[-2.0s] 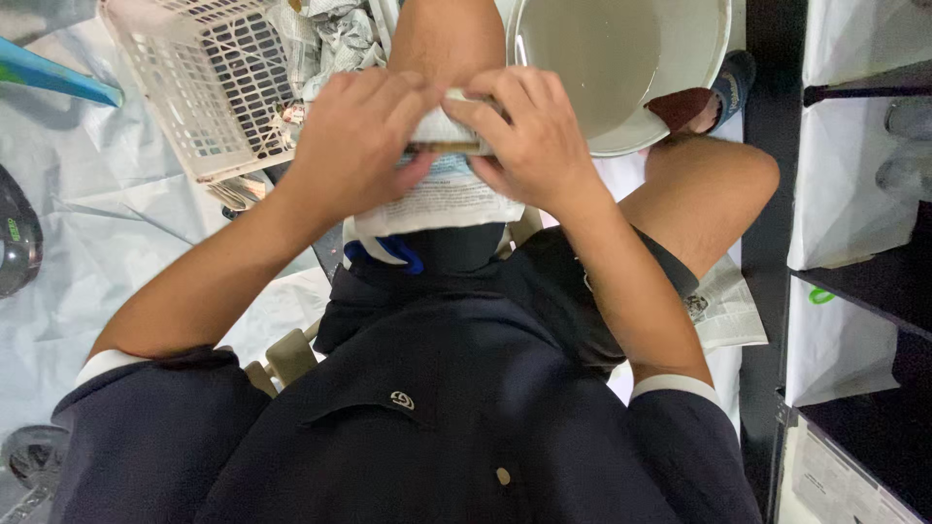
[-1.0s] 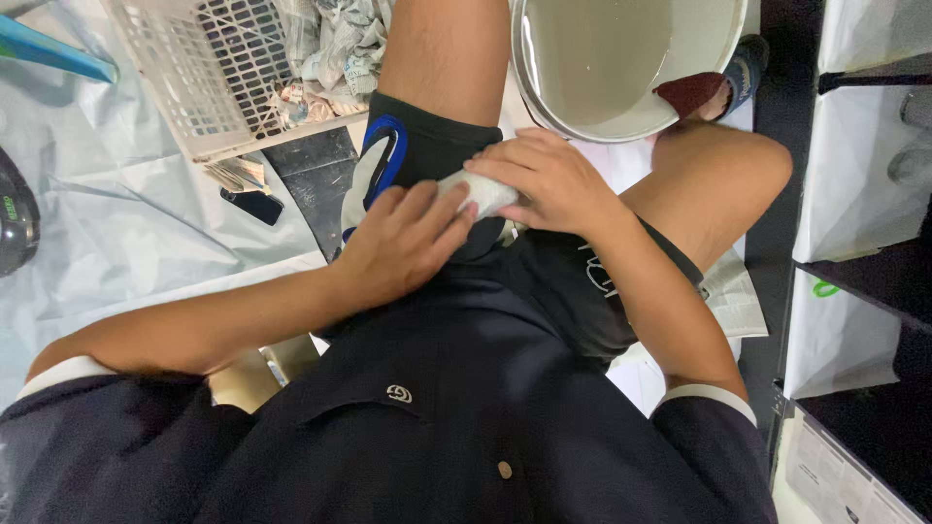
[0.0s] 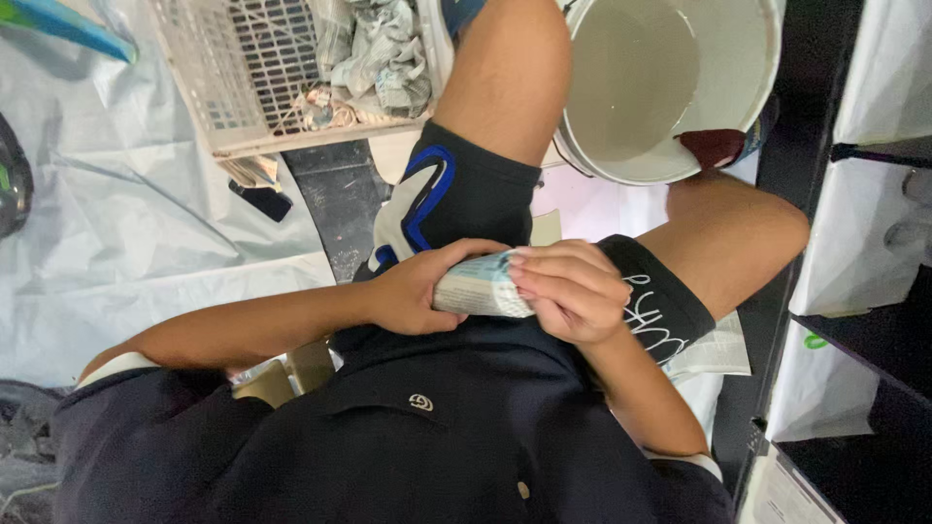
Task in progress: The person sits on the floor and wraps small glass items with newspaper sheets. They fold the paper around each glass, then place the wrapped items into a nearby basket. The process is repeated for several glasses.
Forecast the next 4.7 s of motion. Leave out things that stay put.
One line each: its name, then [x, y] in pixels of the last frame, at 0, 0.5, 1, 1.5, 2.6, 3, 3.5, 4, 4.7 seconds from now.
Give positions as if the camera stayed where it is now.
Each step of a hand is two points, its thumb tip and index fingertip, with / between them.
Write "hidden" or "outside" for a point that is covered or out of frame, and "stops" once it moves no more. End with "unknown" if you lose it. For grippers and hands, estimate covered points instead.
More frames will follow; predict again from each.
newspaper-wrapped glass: [484, 285] [444, 184] [314, 33] [331, 20] hidden hidden hidden hidden hidden
newspaper sheet with blue headline: hidden hidden hidden hidden hidden [614, 331] [614, 331] [680, 352] [792, 204]
left hand: [461, 319]/[501, 250] [430, 241]/[445, 157] [339, 54]/[292, 22] [342, 49]/[320, 19] [741, 453]/[770, 458] [728, 432]/[749, 440] [726, 437]/[750, 447] [738, 451]/[789, 465] [771, 237]/[826, 186]
right hand: [521, 282]/[520, 269] [504, 243]/[476, 152] [420, 215]/[401, 199] [433, 210]/[416, 188] [686, 339]/[682, 330] [588, 318]/[582, 312] [581, 324]/[573, 321] [676, 381]/[688, 374] [759, 244]/[865, 180]

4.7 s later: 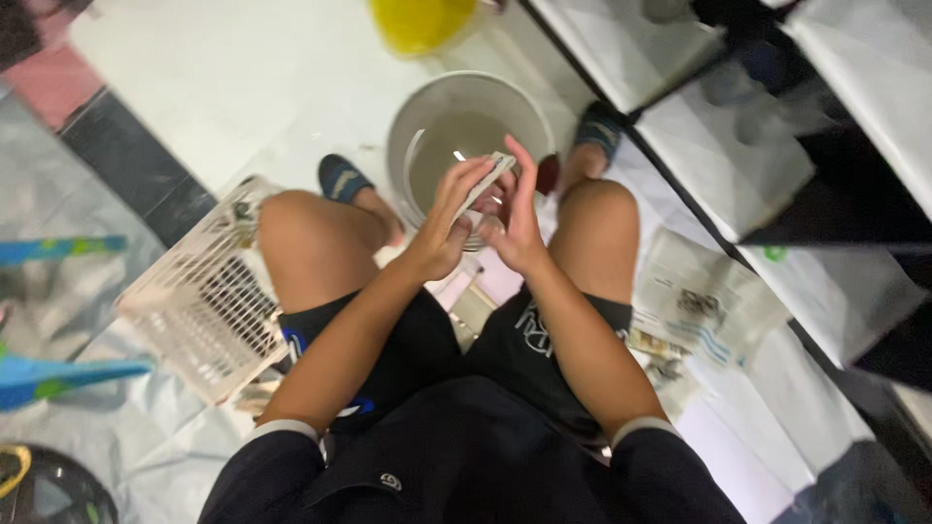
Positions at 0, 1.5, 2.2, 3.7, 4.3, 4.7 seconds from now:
newspaper sheet with blue headline: [484, 186] [450, 158] [558, 237] [571, 292] [594, 282] [582, 281]
small brown cup: hidden hidden outside hidden [619, 274] [600, 282]
left hand: [468, 219]/[488, 164] [321, 114]/[364, 126] [456, 214]/[483, 165] [510, 238]/[506, 236] [505, 260]/[512, 251] [522, 235]/[528, 223]
right hand: [475, 226]/[510, 143] [573, 151]/[572, 146] [715, 279]/[689, 284] [904, 205]/[908, 200] [586, 303]/[594, 292] [575, 311]/[581, 298]

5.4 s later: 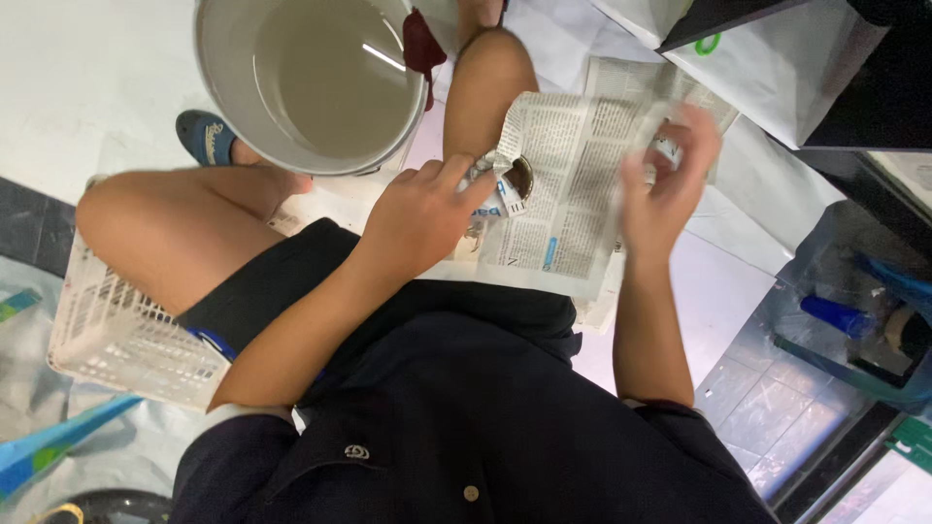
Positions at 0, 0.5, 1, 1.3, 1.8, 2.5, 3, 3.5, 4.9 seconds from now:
newspaper sheet with blue headline: [553, 189] [508, 175] [488, 209] [505, 216] [490, 190] [461, 200] [494, 196] [236, 183] hidden
left hand: [470, 212]/[489, 172] [491, 228]/[473, 204] [512, 183]/[547, 129] [504, 182]/[517, 153] [489, 174]/[495, 150] [453, 221]/[457, 212] [477, 228]/[485, 214] [246, 242]/[225, 224] [79, 221]/[74, 210]
right hand: [609, 166]/[655, 127] [512, 227]/[515, 183] [493, 262]/[507, 192] [544, 275]/[568, 227] [486, 236]/[486, 182] [484, 219]/[479, 191] [498, 222]/[517, 182] [414, 259]/[415, 217] [357, 285]/[338, 282]

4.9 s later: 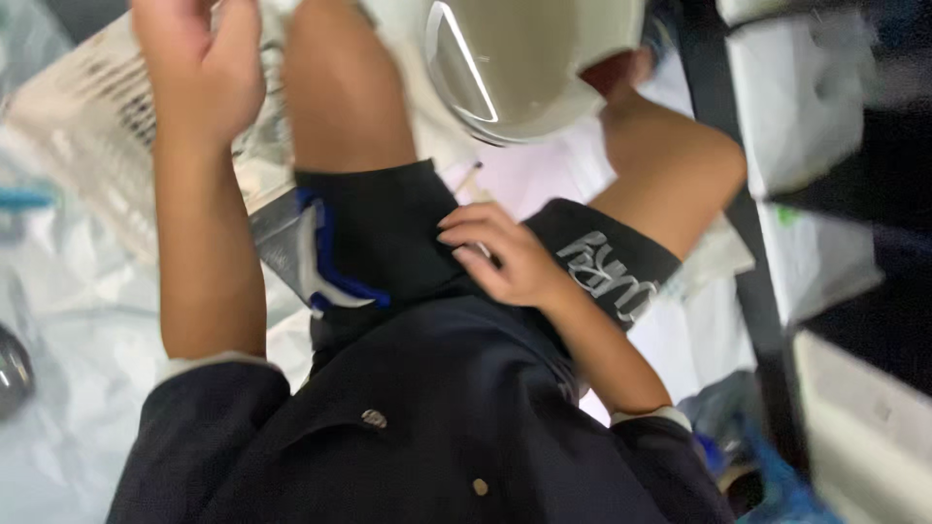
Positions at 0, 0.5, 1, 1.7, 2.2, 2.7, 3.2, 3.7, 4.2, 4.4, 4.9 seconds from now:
newspaper sheet with orange and green print: hidden hidden [561, 319] [545, 307] [738, 337] [579, 147] [506, 56] [517, 53] [578, 39] [495, 50] [630, 120]
left hand: [287, 4]/outside [695, 317]/[715, 339] [696, 323]/[719, 322] [690, 331]/[710, 316] [748, 377]/[777, 343] [574, 157]/[576, 138] [491, 67]/[481, 64] [485, 52]/[475, 53] [429, 9]/outside [460, 50]/[479, 56] [510, 119]/[505, 116]
right hand: [468, 250]/[459, 238] [647, 268]/[657, 258] [554, 302]/[567, 314] [569, 294]/[573, 292] [767, 330]/[763, 319] [614, 123]/[612, 82] [561, 85]/[552, 44] [566, 79]/[564, 79] [655, 119]/[648, 114] [564, 158]/[572, 148] [732, 229]/[770, 219]

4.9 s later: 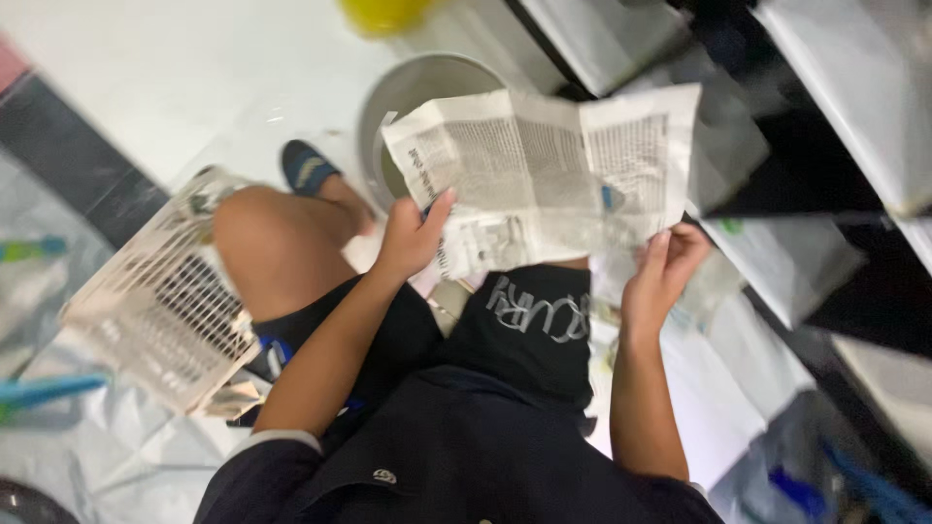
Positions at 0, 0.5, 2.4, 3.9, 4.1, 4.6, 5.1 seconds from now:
newspaper sheet with orange and green print: [542, 178] [595, 294] [614, 320] [638, 285] [620, 288] [631, 285] [622, 294]
left hand: [453, 197]/[454, 197] [552, 283]/[549, 280] [553, 262]/[547, 264] [560, 324]/[579, 284] [534, 315]/[517, 293] [585, 343]/[583, 312] [538, 334]/[568, 304]
right hand: [658, 245]/[687, 229] [532, 404]/[583, 357] [921, 146]/outside [556, 325]/[586, 282] [558, 318]/[583, 279] [580, 309]/[582, 289] [650, 337]/[667, 315]

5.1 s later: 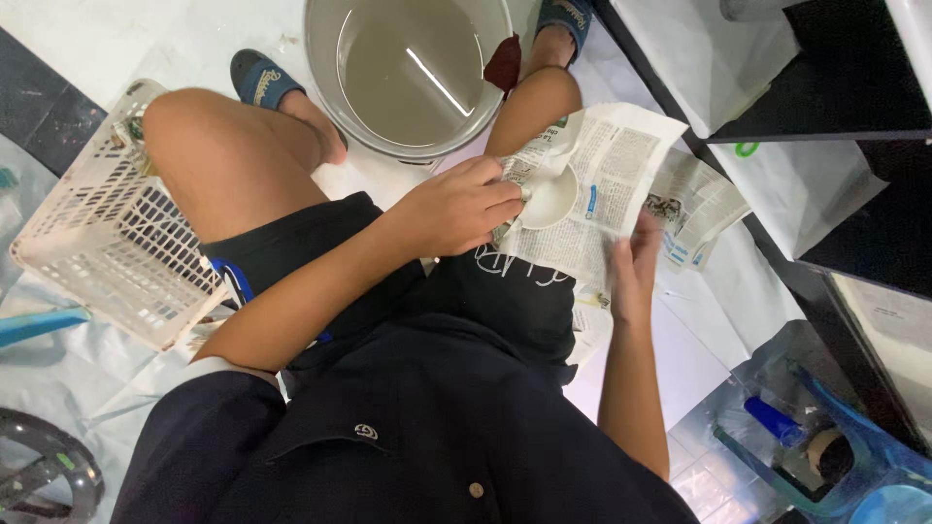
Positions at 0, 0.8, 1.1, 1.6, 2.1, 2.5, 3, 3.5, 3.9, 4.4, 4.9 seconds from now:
newspaper sheet with orange and green print: [582, 192] [555, 152] [547, 144] [549, 155] [524, 169] [527, 169] [441, 143] [154, 221] [195, 220] [175, 216] hidden
left hand: [492, 248]/[520, 209] [507, 222]/[513, 196] [512, 210]/[529, 196] [507, 216]/[522, 209] [509, 212]/[520, 206] [512, 212]/[529, 208] [435, 194]/[437, 192] [159, 202]/[147, 207] [228, 244]/[224, 238] [215, 258]/[201, 240] [374, 127]/[380, 113]
right hand: [617, 239]/[635, 213] [503, 237]/[520, 193] [586, 196]/[582, 169] [579, 127]/[575, 114] [540, 188]/[524, 161] [541, 152]/[534, 109] [457, 111]/[440, 88] [294, 353]/[258, 335] [297, 333]/[274, 334] [292, 325]/[272, 324] [391, 262]/[374, 248]

